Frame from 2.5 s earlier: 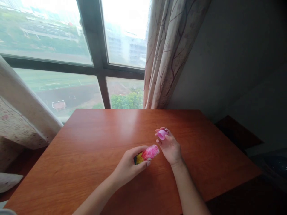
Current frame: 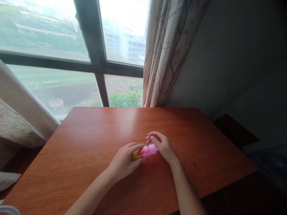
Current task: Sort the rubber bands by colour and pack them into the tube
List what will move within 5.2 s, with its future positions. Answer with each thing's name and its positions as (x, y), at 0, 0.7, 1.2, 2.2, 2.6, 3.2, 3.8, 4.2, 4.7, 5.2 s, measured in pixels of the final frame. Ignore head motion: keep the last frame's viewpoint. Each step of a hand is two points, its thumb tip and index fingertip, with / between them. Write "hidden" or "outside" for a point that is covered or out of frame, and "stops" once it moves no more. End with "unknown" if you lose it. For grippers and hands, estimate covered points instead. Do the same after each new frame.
clear tube of coloured rubber bands: (142, 153) (143, 155) (138, 148) (136, 144) (151, 136) (158, 135) (164, 133) (155, 134) stops
pink cap with loop: (152, 149) (153, 152) (148, 142) (132, 129) (147, 125) (154, 125) (159, 125) (151, 125) stops
left hand: (142, 158)/(147, 148) (144, 161)/(149, 151) (142, 152)/(143, 145) (137, 141)/(138, 135) (138, 145)/(137, 139) (140, 147)/(140, 143) stops
right hand: (152, 137)/(149, 136) (150, 139)/(148, 136) (148, 142)/(147, 136) (137, 154)/(138, 138) (152, 144)/(154, 134) (156, 141)/(163, 131) (162, 140)/(168, 131) (154, 140)/(158, 130) (152, 141)/(158, 130) (154, 139)/(160, 130)

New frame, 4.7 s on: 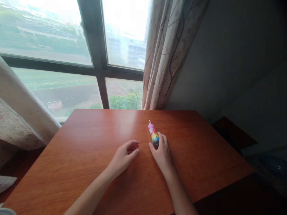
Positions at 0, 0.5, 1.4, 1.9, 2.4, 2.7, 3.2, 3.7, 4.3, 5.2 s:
clear tube of coloured rubber bands: (154, 136) (156, 136) (152, 136) (153, 136) (154, 136) (154, 136) (152, 136) (148, 136) stops
left hand: (141, 150)/(141, 146) (140, 150)/(141, 146) (140, 150)/(141, 146) (140, 150)/(141, 146) (140, 150)/(141, 146) (140, 150)/(141, 146) (140, 150)/(141, 146) (137, 146)/(138, 139) (130, 149)/(136, 142) (130, 149)/(135, 143)
right hand: (152, 143)/(157, 132) (154, 141)/(159, 132) (151, 143)/(155, 133) (152, 142)/(156, 133) (152, 142)/(157, 133) (153, 143)/(156, 133) (151, 143)/(156, 133) (145, 142)/(142, 137) (126, 141)/(127, 153) (127, 142)/(128, 153)

